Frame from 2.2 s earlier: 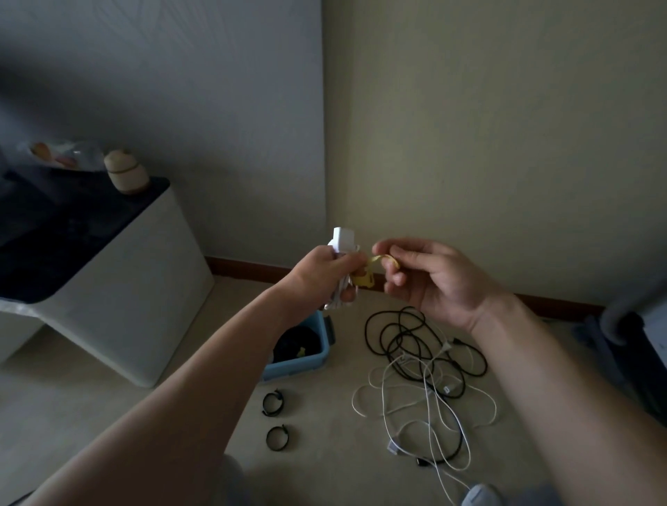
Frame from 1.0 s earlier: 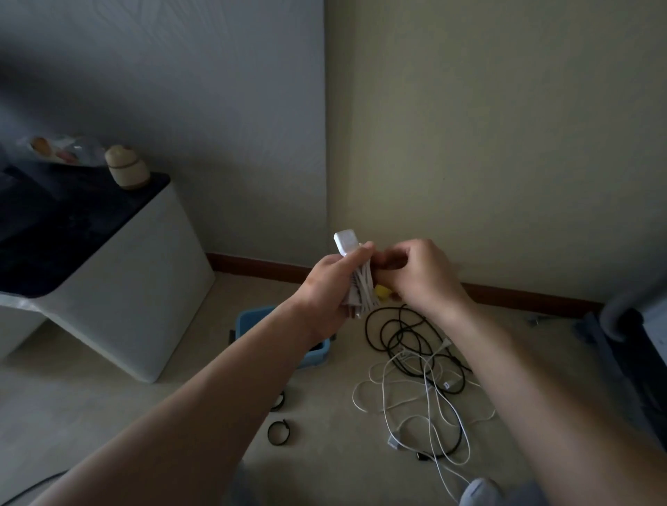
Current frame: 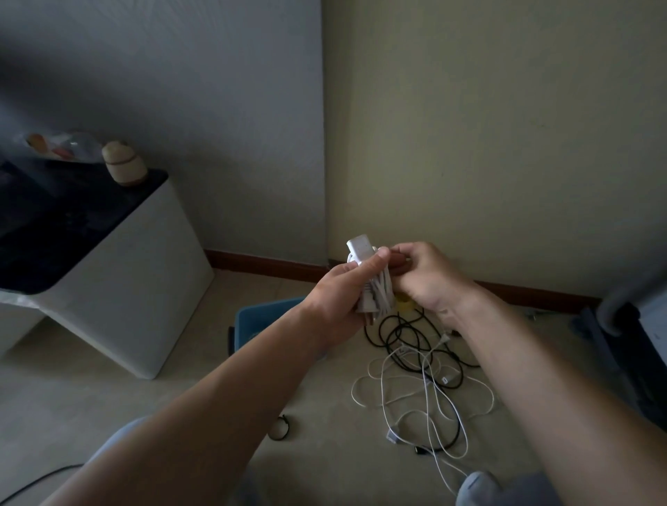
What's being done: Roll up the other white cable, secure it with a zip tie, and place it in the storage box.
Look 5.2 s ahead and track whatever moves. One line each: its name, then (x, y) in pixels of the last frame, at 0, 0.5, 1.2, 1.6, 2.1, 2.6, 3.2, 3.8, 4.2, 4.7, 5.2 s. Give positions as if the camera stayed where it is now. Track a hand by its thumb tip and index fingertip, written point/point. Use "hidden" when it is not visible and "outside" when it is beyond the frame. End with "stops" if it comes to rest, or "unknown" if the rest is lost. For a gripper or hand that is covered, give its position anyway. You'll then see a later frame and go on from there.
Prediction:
coiled white cable: (374, 280) (373, 281) (377, 284) (379, 281) (363, 269) (358, 267) (370, 270) (377, 273) (379, 286) (381, 297) (371, 290)
yellow cable tie: (403, 303) (402, 302) (388, 286) (404, 299) (383, 276) (384, 278) (385, 239) (392, 239) (396, 264) (398, 285) (382, 289)
left hand: (383, 255)/(401, 265) (377, 251)/(399, 271) (378, 248)/(397, 260) (389, 274)/(410, 268) (374, 253)/(395, 256) (366, 255)/(373, 251) (378, 258)/(398, 257) (385, 259)/(403, 264) (397, 278)/(403, 290) (406, 307)/(409, 304) (407, 303)/(389, 308)
right hand: (373, 282)/(368, 267) (390, 278)/(354, 270) (372, 300)/(359, 270) (382, 293)/(356, 267) (386, 288)/(370, 239) (392, 291)/(382, 269) (387, 251)/(380, 247) (392, 266)/(390, 256) (396, 288)/(393, 271) (399, 297)/(396, 294) (381, 296)/(389, 292)

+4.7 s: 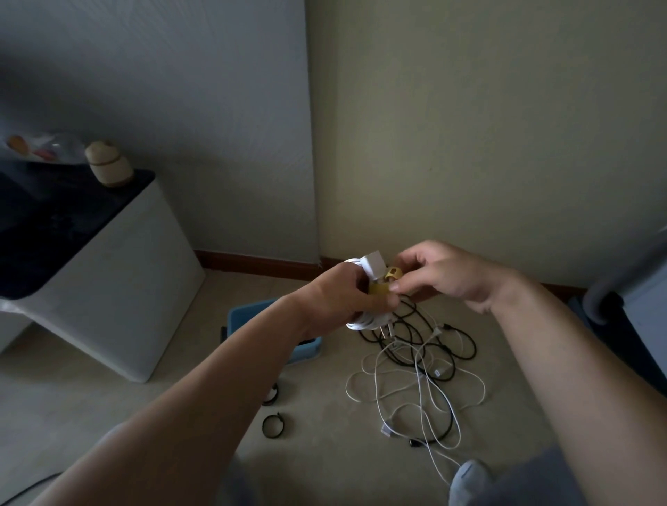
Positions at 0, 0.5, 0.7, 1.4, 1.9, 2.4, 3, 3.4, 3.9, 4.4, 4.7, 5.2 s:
coiled white cable: (369, 292) (359, 285) (356, 287) (354, 292) (352, 293) (356, 301) (360, 303) (357, 297) (350, 278) (349, 275) (347, 275) (355, 268)
yellow cable tie: (386, 280) (370, 284) (371, 289) (373, 281) (366, 278) (368, 272) (367, 270) (362, 270) (358, 262) (360, 257) (358, 253) (362, 248)
left hand: (394, 301)/(397, 298) (395, 297)/(377, 302) (393, 304)/(374, 306) (379, 301)/(378, 300) (378, 298)/(375, 300) (381, 288)/(393, 289) (380, 294)/(396, 290) (388, 286)/(378, 300) (361, 274)/(368, 281) (355, 272)/(370, 276) (355, 265)/(376, 268) (361, 259)/(384, 260)
right hand: (387, 291)/(384, 288) (368, 290)/(376, 286) (364, 285)/(373, 288) (375, 278)/(379, 271) (369, 272)/(374, 266) (364, 266)/(365, 265) (361, 263)/(362, 263) (356, 262)/(365, 260) (362, 259)/(370, 258) (367, 255)/(375, 253) (366, 252)/(376, 249) (376, 246)/(383, 248)

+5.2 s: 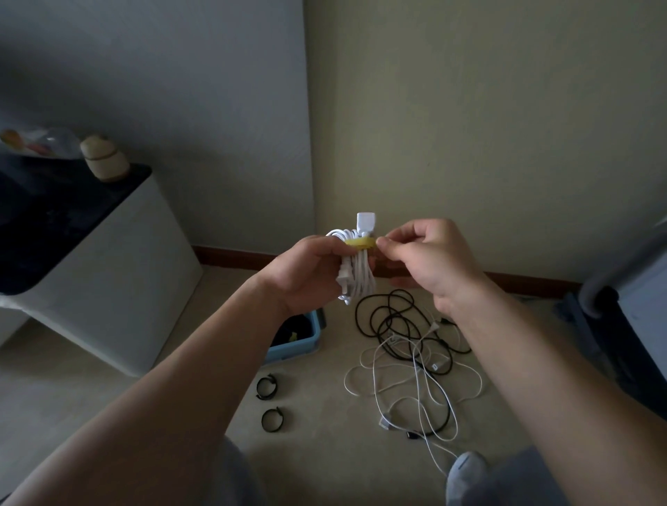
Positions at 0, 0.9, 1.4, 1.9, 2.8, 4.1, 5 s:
coiled white cable: (354, 262) (355, 266) (342, 270) (342, 282) (356, 289) (338, 276) (282, 296)
yellow cable tie: (361, 242) (364, 255) (357, 264) (348, 274) (358, 271) (354, 269) (295, 290)
left hand: (360, 252)/(383, 253) (354, 255)/(374, 259) (354, 264)/(347, 281) (331, 282)/(344, 283) (358, 254)/(370, 278) (322, 272)/(329, 280) (271, 289)/(263, 293)
right hand: (375, 239)/(382, 242) (363, 259)/(376, 258) (347, 260)/(353, 268) (342, 269)/(347, 280) (346, 282)/(357, 286) (346, 272)/(345, 270) (285, 288)/(294, 288)

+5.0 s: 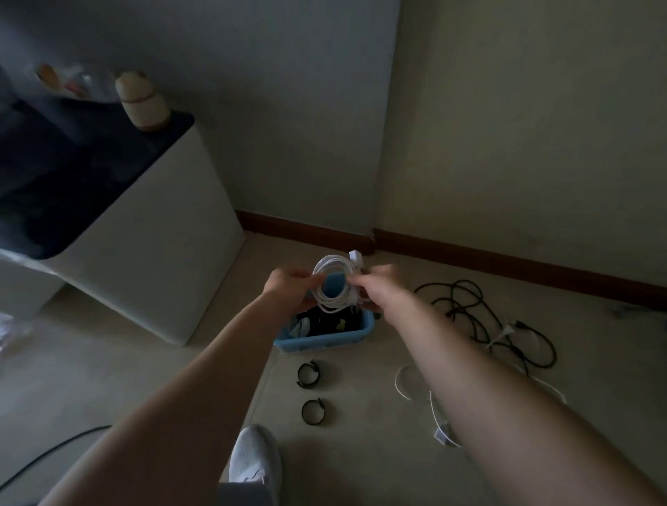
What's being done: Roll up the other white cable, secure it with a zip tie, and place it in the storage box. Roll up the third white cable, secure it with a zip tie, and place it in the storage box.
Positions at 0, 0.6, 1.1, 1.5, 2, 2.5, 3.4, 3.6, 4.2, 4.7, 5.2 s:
coiled white cable: (337, 282) (309, 312) (320, 302) (311, 314) stops
yellow cable tie: (354, 278) (320, 307) stops
long white extension cable: (442, 415) (442, 415) (442, 415) (442, 415) (498, 398) (489, 382) (605, 435) outside outside (592, 404) (586, 426)
left hand: (328, 275)/(316, 277) (298, 304)/(291, 314) (323, 298)/(319, 315) (421, 337)/(417, 345) (475, 338)/(470, 341) (469, 332)/(461, 335) (494, 275)/(484, 276) (481, 246)/(465, 266) (533, 242)/(598, 258) (419, 204)/(435, 171) (404, 211)/(415, 185)
right hand: (344, 276)/(355, 276) (324, 311)/(320, 312) (365, 303)/(359, 310) (463, 346)/(458, 351) (493, 363)/(486, 347) (474, 342)/(482, 350) (479, 250)/(503, 270) (526, 247)/(539, 268) (533, 220)/(544, 267) (476, 308)/(448, 307) (464, 345)/(436, 333)

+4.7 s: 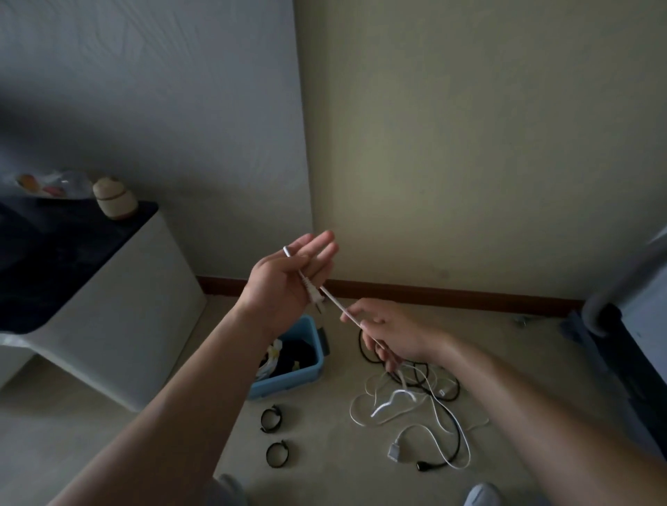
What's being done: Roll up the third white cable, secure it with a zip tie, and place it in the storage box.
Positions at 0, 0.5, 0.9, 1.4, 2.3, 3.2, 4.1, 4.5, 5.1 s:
long white extension cable: (379, 346) (378, 357) (399, 347) (412, 341) (346, 329) (376, 291) (370, 307) (330, 284) (335, 305)
left hand: (309, 257)/(319, 236) (308, 262)/(314, 244) (345, 293)/(363, 306) (362, 295)/(380, 303) (292, 247)/(299, 234) (366, 289)/(376, 308) (370, 280)/(383, 287) (299, 242)/(314, 234) (307, 255)/(324, 253)
right hand: (360, 318)/(343, 321) (344, 339)/(326, 334) (356, 296)/(353, 299) (376, 282)/(377, 292) (353, 334)/(340, 341) (385, 267)/(377, 291) (382, 283)/(387, 300) (371, 308)/(372, 318) (357, 305)/(364, 320)

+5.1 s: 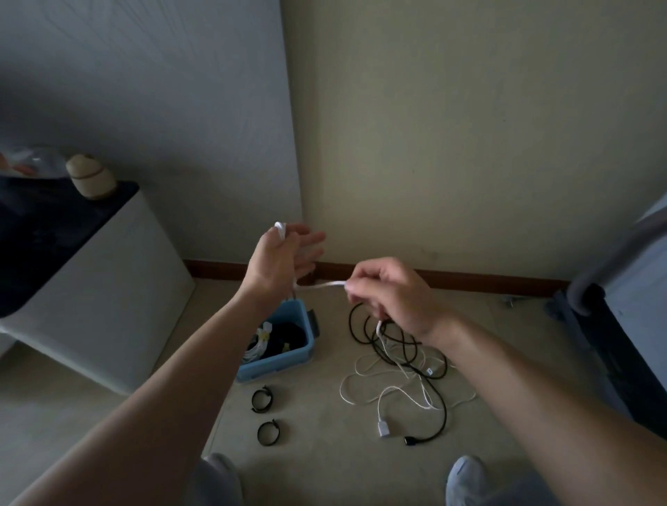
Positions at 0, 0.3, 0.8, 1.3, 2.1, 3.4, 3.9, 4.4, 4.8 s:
long white extension cable: (318, 284) (342, 272) (356, 291) (327, 286) (307, 277) (332, 278) (292, 263) (298, 266) (346, 292)
left hand: (292, 235)/(310, 233) (339, 255)/(356, 275) (366, 273)/(380, 295) (340, 248)/(350, 243) (312, 244)/(321, 236) (333, 238)/(338, 250) (270, 214)/(292, 214) (295, 226)/(315, 227) (354, 254)/(385, 289)
right hand: (343, 284)/(349, 299) (366, 250)/(352, 261) (386, 239)/(387, 260) (349, 283)/(349, 307) (342, 301)/(341, 320) (362, 285)/(361, 303) (353, 308)/(344, 320) (344, 300)/(332, 309) (353, 264)/(366, 267)

